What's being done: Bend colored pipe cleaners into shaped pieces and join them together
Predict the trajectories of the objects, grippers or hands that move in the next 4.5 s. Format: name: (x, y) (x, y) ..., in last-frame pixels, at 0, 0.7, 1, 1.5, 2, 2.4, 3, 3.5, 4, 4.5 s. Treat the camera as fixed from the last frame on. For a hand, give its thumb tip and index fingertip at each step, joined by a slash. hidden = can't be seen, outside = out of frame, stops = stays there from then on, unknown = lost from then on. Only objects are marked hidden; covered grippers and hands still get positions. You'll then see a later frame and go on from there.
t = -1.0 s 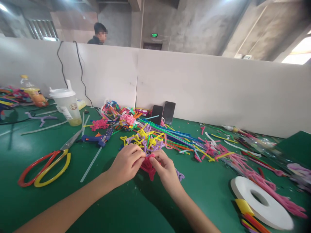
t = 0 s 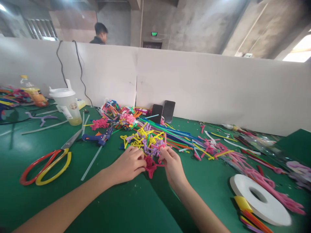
pink pipe cleaner flower: (161, 148) (153, 154) (151, 155) (148, 157) (146, 153) (147, 154) (147, 155) (153, 151) (158, 148) (151, 152)
left hand: (147, 169)/(146, 168) (141, 153)/(143, 155) (143, 155)/(145, 157) (144, 155)/(147, 158) (140, 151)/(142, 152) (142, 154)/(144, 158) (144, 155)/(146, 161) (138, 150)/(143, 150) (142, 160)/(142, 160) (144, 157)/(144, 158)
right hand: (162, 147)/(162, 155) (151, 153)/(150, 160) (149, 154)/(148, 161) (149, 155)/(147, 161) (148, 155)/(143, 160) (148, 154)/(141, 159) (147, 155)/(143, 164) (155, 150)/(148, 155) (162, 145)/(156, 151) (155, 150)/(154, 161)

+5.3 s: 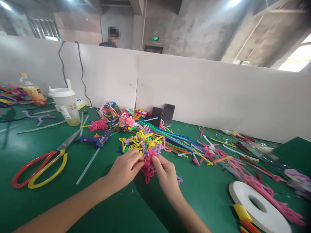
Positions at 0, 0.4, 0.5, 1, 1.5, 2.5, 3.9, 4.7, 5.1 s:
left hand: (143, 162)/(144, 164) (143, 161)/(145, 164) (143, 161)/(144, 164) (143, 162)/(144, 165) (144, 161)/(150, 154) (145, 164)/(149, 155) (143, 162)/(148, 158) (141, 157)/(145, 153) (140, 151)/(141, 153)
right hand: (154, 157)/(153, 167) (153, 158)/(152, 169) (153, 158)/(152, 170) (153, 158)/(154, 170) (152, 158)/(150, 169) (152, 159)/(148, 168) (152, 158)/(147, 167) (151, 158)/(143, 165) (149, 159)/(143, 167)

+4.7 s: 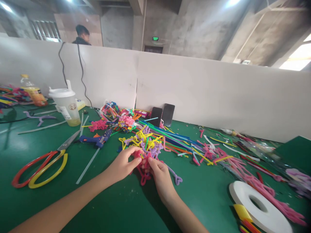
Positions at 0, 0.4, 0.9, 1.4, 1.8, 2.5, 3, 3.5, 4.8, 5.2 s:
pink pipe cleaner flower: (147, 157) (146, 159) (147, 158) (146, 158) (144, 160) (143, 159) (142, 160) (143, 160) (144, 161) (158, 152)
left hand: (141, 157)/(144, 153) (139, 151)/(140, 153) (138, 153)/(140, 152) (137, 155)/(139, 150) (141, 159)/(142, 154) (144, 160)/(145, 157) (142, 159)/(143, 161) (142, 160)/(142, 158) (140, 150)/(139, 157) (139, 164)/(136, 166)
right hand: (151, 157)/(143, 165) (149, 158)/(143, 167) (150, 158)/(142, 164) (149, 158)/(142, 168) (146, 160)/(139, 169) (145, 161)/(139, 170) (144, 162)/(140, 167) (143, 163)/(141, 159) (147, 158)/(141, 158) (161, 150)/(156, 151)

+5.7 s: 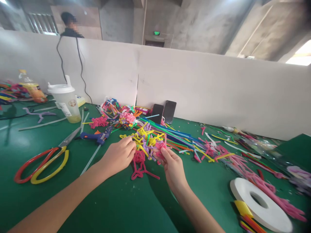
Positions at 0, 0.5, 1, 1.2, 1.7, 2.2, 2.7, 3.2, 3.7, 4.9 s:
pink pipe cleaner flower: (159, 149) (155, 150) (155, 152) (160, 151) (154, 153) (157, 150) (156, 151) (151, 155) (150, 156) (149, 161)
bent pink pipe cleaner piece: (139, 156) (143, 155) (142, 157) (143, 156) (145, 157) (147, 157) (146, 158) hidden hidden hidden
left hand: (134, 149)/(134, 152) (137, 149)/(145, 149) (138, 150)/(140, 156) (139, 150)/(140, 154) (143, 153)/(144, 158) (146, 158)/(147, 160) (145, 155)/(143, 159) (145, 153)/(145, 157) (145, 157)/(141, 165) (143, 159)/(148, 163)
right hand: (162, 148)/(158, 147) (158, 150)/(152, 149) (159, 152)/(154, 150) (162, 153)/(156, 150) (157, 153)/(151, 152) (160, 151)/(154, 148) (159, 151)/(154, 150) (154, 155)/(149, 154) (153, 156)/(149, 152) (150, 157)/(146, 157)

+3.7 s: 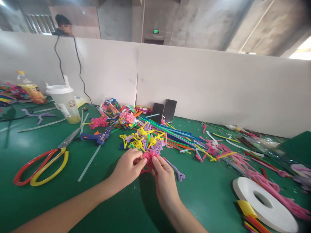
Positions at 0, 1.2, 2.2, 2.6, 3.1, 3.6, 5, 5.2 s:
pink pipe cleaner flower: (150, 156) (149, 161) (147, 157) (148, 159) (146, 165) (156, 154) hidden (243, 161)
left hand: (145, 158)/(141, 165) (144, 159)/(149, 163) (145, 160)/(148, 165) (148, 163)/(151, 168) (144, 166)/(147, 170) (148, 158)/(149, 169) (208, 164)/(212, 163) (209, 166)/(210, 166)
right hand: (153, 156)/(149, 152) (151, 157)/(146, 158) (150, 159)/(144, 152) (147, 162)/(142, 157) (147, 165)/(142, 169) (156, 155)/(147, 157) unknown

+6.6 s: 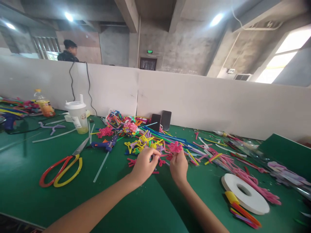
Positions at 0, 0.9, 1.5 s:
pink pipe cleaner flower: (175, 148) (169, 146) (176, 145)
short pink pipe cleaner: (164, 156) (162, 160) (172, 171)
left hand: (156, 155)/(161, 156) (154, 160)/(159, 161) (149, 157)/(153, 160)

